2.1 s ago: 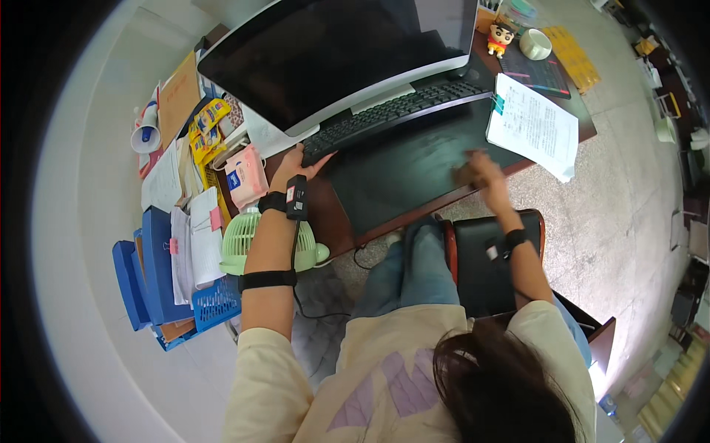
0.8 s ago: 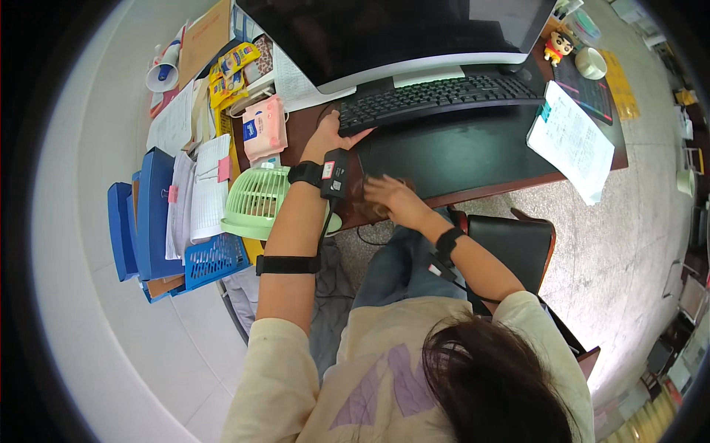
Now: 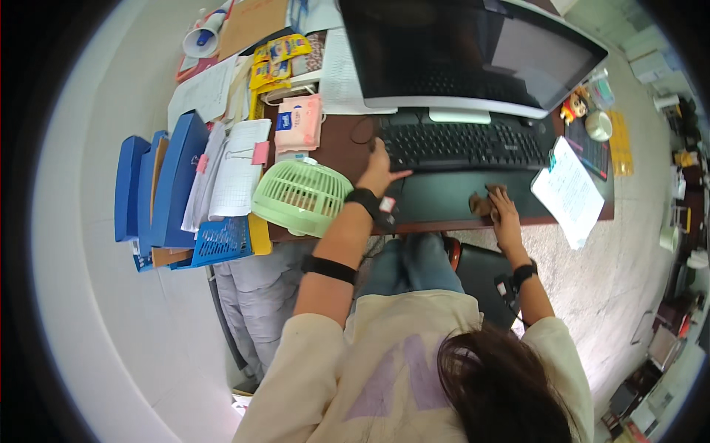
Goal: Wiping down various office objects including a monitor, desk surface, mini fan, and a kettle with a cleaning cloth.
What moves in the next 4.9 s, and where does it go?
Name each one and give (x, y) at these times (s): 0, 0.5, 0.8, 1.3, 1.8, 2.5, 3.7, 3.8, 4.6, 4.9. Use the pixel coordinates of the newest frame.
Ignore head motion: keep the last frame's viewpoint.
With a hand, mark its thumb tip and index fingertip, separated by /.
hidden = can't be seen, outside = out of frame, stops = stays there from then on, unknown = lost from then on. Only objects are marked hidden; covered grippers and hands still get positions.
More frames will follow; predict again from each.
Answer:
brown cleaning cloth: (483, 203) (499, 180) (406, 155) (393, 172) (394, 143) (297, 108) (348, 174) (348, 173) (415, 134) (492, 222)
pink tissue pack: (298, 123) (298, 123) (296, 112) (342, 128) (341, 114) (288, 107) (271, 107) (277, 108) (292, 120) (292, 120)
left hand: (377, 135)/(389, 142) (391, 137)/(388, 142) (308, 112)/(301, 120) (327, 126)/(318, 138) (346, 112)/(347, 114) (273, 87)/(299, 82) (263, 89)/(257, 97) (275, 91)/(266, 100) (318, 88)/(320, 86) (391, 128)/(394, 126)
right hand: (495, 210)/(492, 193) (517, 189)/(509, 169) (429, 158)/(409, 137) (417, 175)/(394, 155) (409, 154)/(396, 129) (319, 106)/(290, 80) (353, 174)/(339, 163) (360, 183)/(347, 174) (434, 151)/(431, 134) (509, 234)/(516, 224)

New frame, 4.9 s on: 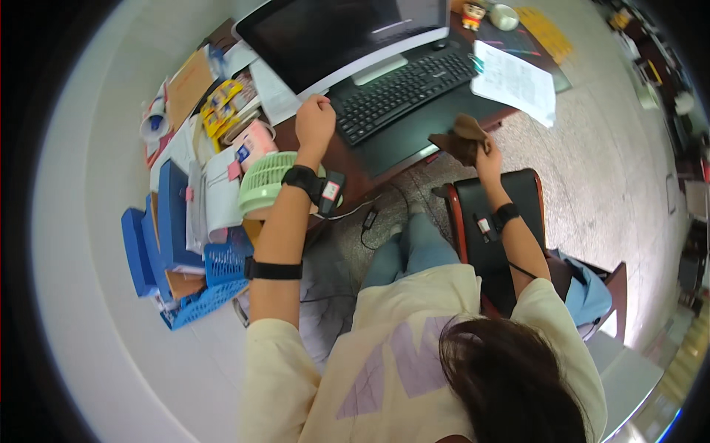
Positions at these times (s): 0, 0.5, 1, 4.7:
brown cleaning cloth: (461, 140) (512, 229) (514, 222) hidden
left hand: (326, 100)/(329, 99) (455, 169)/(454, 169) (469, 162)/(466, 163) (426, 169)/(427, 175)
right hand: (482, 141)/(483, 129) (514, 236)/(518, 231) (503, 223)/(514, 221) unknown

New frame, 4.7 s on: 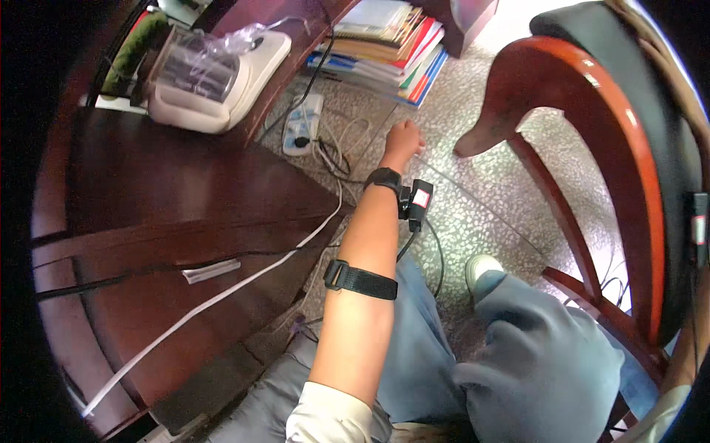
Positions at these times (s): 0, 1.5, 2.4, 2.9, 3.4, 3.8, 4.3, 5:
brown cleaning cloth: hidden (353, 4) outside (336, 41) outside (384, 4) hidden hidden
black power cord with plug: (319, 61) (319, 61) (314, 64) (284, 26) (266, 72) hidden hidden hidden
left hand: (412, 117)/(422, 132) (308, 128)/(326, 122) (290, 70)/(296, 65) (249, 41)/(261, 32) (251, 60)/(268, 54) (258, 78)/(274, 73) (264, 70)/(272, 63) (252, 84)/(260, 76)

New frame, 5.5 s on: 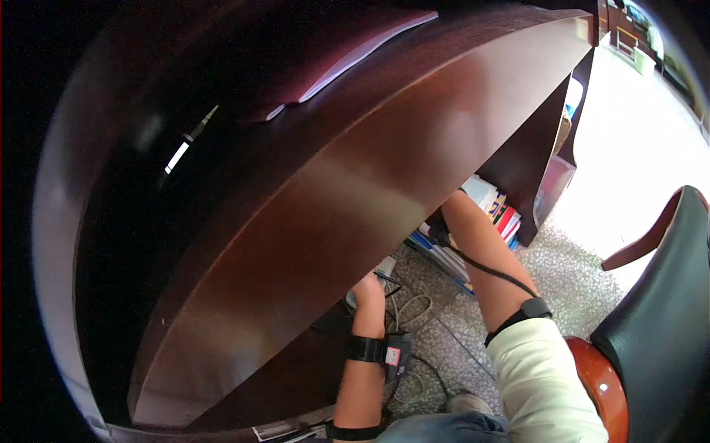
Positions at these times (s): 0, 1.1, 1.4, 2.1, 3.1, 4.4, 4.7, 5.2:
brown cleaning cloth: hidden (463, 166) (464, 168) (467, 174) (403, 227) (398, 250) (457, 251) (467, 263)
black power cord with plug: hidden hidden hidden hidden (327, 265) (383, 203) (426, 200) (441, 213)
left hand: (345, 241)/(356, 235) (350, 232)/(360, 229) (357, 231)/(364, 229) (373, 213)/(388, 216) (337, 271)/(352, 262) (358, 245)/(373, 249) (387, 165)/(389, 177) (420, 167)/(418, 162)
right hand: (407, 147)/(410, 148) (397, 154)/(393, 147) (406, 146)/(409, 143) (422, 192)/(415, 182) (404, 260)/(390, 240) (413, 272)/(388, 258) (468, 267)/(454, 251) (479, 276)/(467, 262)

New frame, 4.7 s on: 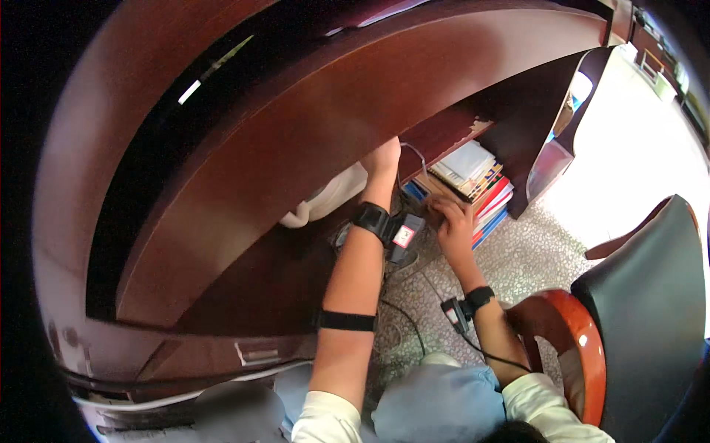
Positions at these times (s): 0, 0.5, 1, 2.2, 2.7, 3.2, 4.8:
brown cleaning cloth: (437, 204) (445, 218) (336, 180) (313, 166) (360, 180) (338, 187) (335, 194)
black power cord with plug: (413, 153) (422, 165) (390, 169) stops
left hand: (380, 115)/(380, 127) (411, 120)/(411, 116) (349, 214)/(318, 207) (354, 222)/(324, 206) (353, 222)/(325, 201) (343, 232)/(309, 215) (363, 236)/(322, 221)
right hand: (446, 221)/(434, 204) (455, 232)/(446, 216) (276, 176)/(262, 137) (299, 119)/(296, 116) (366, 167)/(360, 149) (349, 197)/(339, 185) (362, 204)/(344, 189)

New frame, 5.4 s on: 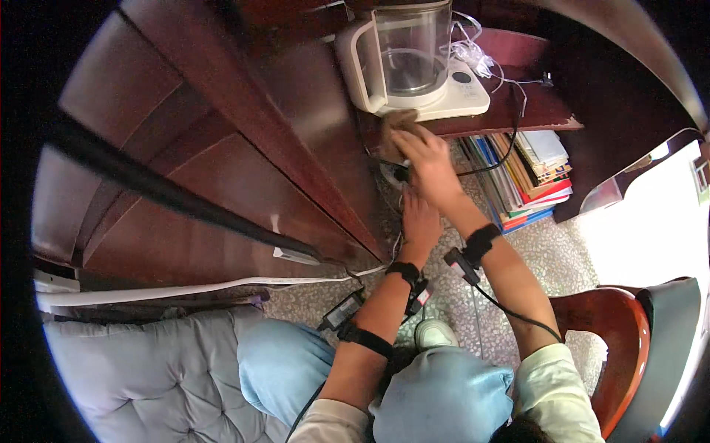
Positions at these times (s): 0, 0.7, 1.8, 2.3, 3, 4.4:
brown cleaning cloth: (395, 130) (398, 143) (480, 141) (458, 159) (484, 215) hidden
wooden sliding keyboard tray: outside outside outside outside outside (650, 268)
left hand: (449, 204)/(432, 175) (434, 235)/(430, 209) (438, 232)/(442, 211) (449, 230)/(453, 202) (469, 247)/(460, 229) (259, 337)/(307, 344)
right hand: (417, 159)/(400, 131) (406, 165)/(394, 141) (487, 165)/(483, 127) (480, 147)/(480, 123) (458, 211)/(472, 205) unknown

